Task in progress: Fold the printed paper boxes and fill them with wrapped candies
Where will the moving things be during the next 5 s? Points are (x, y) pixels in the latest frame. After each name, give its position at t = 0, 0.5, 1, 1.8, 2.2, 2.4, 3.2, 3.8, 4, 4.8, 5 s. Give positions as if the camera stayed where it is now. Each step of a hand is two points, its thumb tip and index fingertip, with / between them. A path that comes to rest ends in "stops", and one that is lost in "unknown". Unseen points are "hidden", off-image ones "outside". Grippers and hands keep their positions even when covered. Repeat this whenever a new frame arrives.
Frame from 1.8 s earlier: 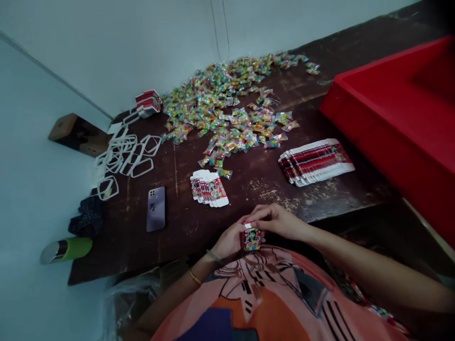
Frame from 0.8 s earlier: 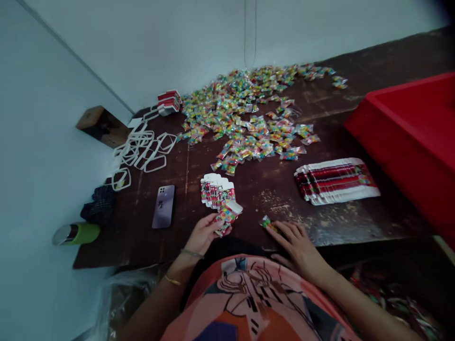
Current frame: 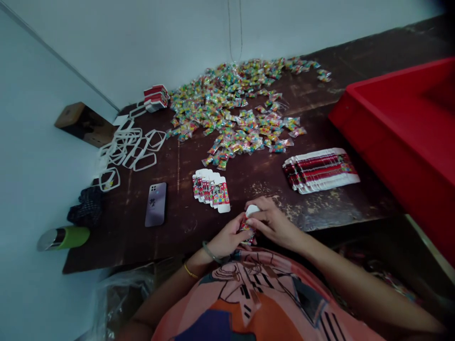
colorful printed paper box: (221, 195) (221, 195) (221, 195) (215, 194) (233, 233) (239, 233) (248, 243) (250, 245) (251, 244) (245, 240) (235, 240)
left hand: (253, 230)/(255, 219) (249, 220)/(257, 217) (246, 225)/(253, 217) (205, 215)/(212, 216) (245, 236)/(245, 235) (253, 244)/(249, 239) (243, 232)/(250, 224) (248, 237)/(254, 214) (249, 236)/(251, 214) (247, 239)/(250, 220) (228, 244)/(231, 231)
right hand: (253, 219)/(250, 220) (254, 221)/(246, 219) (249, 222)/(242, 216) (223, 211)/(216, 207) (236, 223)/(235, 219) (241, 232)/(245, 230) (258, 230)/(254, 231) (257, 235)/(247, 229) (252, 234)/(246, 233) (253, 192)/(247, 189) (253, 165)/(254, 153)

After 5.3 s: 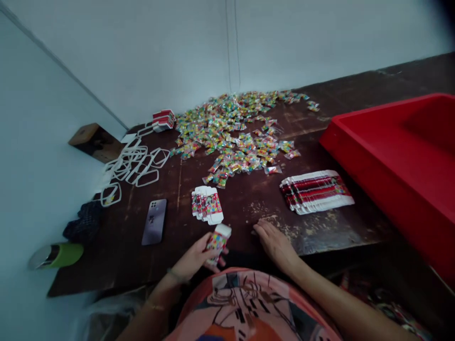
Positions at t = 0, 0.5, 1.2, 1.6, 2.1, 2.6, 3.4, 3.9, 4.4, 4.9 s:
colorful printed paper box: (217, 244) (246, 241) (243, 245) (238, 246) (236, 250) hidden hidden hidden hidden hidden
colorful printed paper box: (213, 207) (213, 207) (213, 207) (213, 207) (213, 207) (213, 207) (232, 227) (257, 216) (248, 220) (258, 252)
left hand: (222, 251)/(223, 243) (256, 256)/(253, 236) (245, 235)/(254, 234) (243, 249)/(247, 237) (240, 248)/(247, 239) (207, 208)/(203, 197) unknown
right hand: (262, 236)/(251, 229) (250, 222)/(249, 227) (250, 235)/(244, 239) (244, 231)/(240, 232) (243, 241)/(236, 237) (305, 273)/(295, 264) (244, 248)/(239, 238) (265, 219)/(267, 212) (259, 230)/(263, 226) (266, 242)/(260, 239)

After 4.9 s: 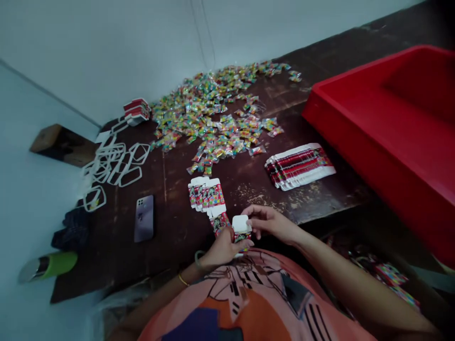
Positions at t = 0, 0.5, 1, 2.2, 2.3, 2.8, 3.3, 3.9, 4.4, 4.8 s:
colorful printed paper box: (242, 233) (238, 240) (235, 242) (233, 240) (233, 239) (232, 244) (220, 246) (216, 219) (238, 221) (231, 223)
wrapped candy: (257, 151) (257, 151) (257, 151) (257, 151) (257, 151) (257, 151) (257, 151) (243, 185) (245, 199) hidden
left hand: (255, 241)/(252, 232) (235, 226)/(251, 237) (235, 231)/(247, 230) (231, 230)/(241, 219) (230, 230)/(242, 218) (231, 239)/(237, 222) (214, 239)/(217, 219) (218, 224)/(221, 214) (230, 210)/(243, 215) (225, 212)/(238, 217)
right hand: (247, 223)/(243, 221) (242, 231)/(238, 229) (233, 225)/(231, 232) (229, 229)/(226, 229) (229, 228)/(226, 228) (236, 235)/(227, 233) (229, 230)/(222, 225) (235, 205)/(233, 188) (248, 206)/(248, 204) (238, 211)/(235, 214)

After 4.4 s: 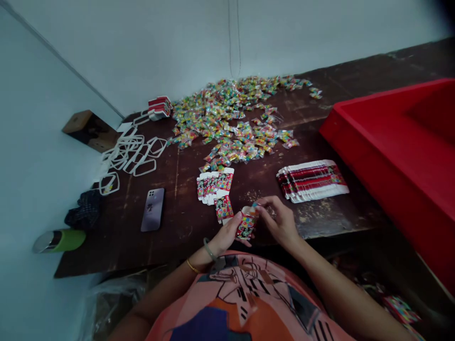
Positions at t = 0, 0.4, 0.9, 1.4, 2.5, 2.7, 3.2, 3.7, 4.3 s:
colorful printed paper box: (246, 225) (239, 227) (238, 230) (241, 237) hidden hidden hidden hidden hidden
colorful printed paper box: (224, 208) (224, 208) (224, 208) (224, 208) (224, 208) (216, 208) (202, 221) (194, 242) (148, 272)
left hand: (240, 213)/(252, 220) (235, 215)/(246, 222) (242, 224)/(248, 219) (245, 237)/(250, 231) (214, 214)/(213, 213) (217, 213)/(216, 211) (225, 221)/(230, 211) (233, 241)/(235, 238) (235, 255)/(240, 247)
right hand: (260, 213)/(259, 210) (250, 216)/(245, 218) (247, 224)/(238, 223) (249, 227)/(240, 224) (302, 273)/(297, 267) (235, 226)/(236, 206) (230, 240)/(228, 234) (229, 226)/(224, 220) (226, 237)/(227, 237)

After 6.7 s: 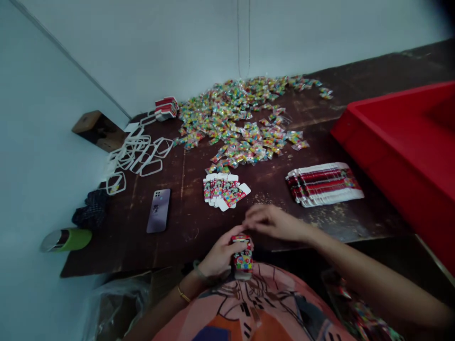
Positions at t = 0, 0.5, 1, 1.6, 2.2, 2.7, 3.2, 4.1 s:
colorful printed paper box: (242, 255) (209, 244) (228, 219) (247, 237) (250, 235) (243, 233) (314, 239) hidden
wrapped candy: hidden (252, 184) (252, 232) (249, 222) hidden hidden hidden hidden
left hand: (248, 247)/(251, 231) (213, 256)/(219, 248) (232, 214)/(237, 215) (244, 223)/(256, 235) (249, 231)/(257, 230) (245, 241)/(250, 227) (256, 241)/(261, 222) (215, 215)/(218, 228)
right hand: (253, 219)/(242, 217) (259, 195)/(253, 185) (263, 244)/(255, 231) (251, 224)/(251, 224) (251, 234)/(245, 230) (248, 229)/(244, 226) (319, 242)/(307, 234) (225, 213)/(221, 199)

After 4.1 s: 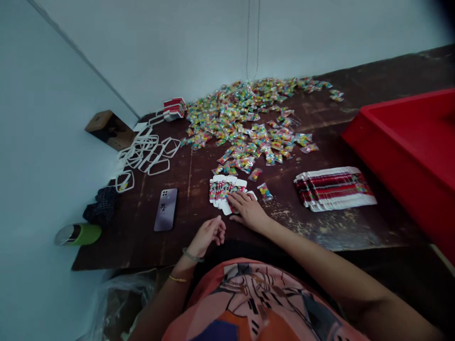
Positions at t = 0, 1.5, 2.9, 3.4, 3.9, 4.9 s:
colorful printed paper box: (242, 202) (236, 225) stops
colorful printed paper box: (237, 191) (254, 246) (240, 252) (243, 227) (256, 239) (259, 238)
wrapped candy: (265, 191) (265, 191) (264, 188) (277, 245) hidden hidden
left hand: (222, 217)/(225, 229) (255, 236)/(248, 229) (241, 247)/(245, 233) (247, 238)/(248, 225) (264, 247)/(263, 233) (259, 232)/(268, 227)
right hand: (232, 214)/(229, 201) (262, 239)/(257, 225) (263, 207)/(256, 194) (282, 252)/(276, 245) (261, 231)/(256, 230) (266, 229)/(258, 227)

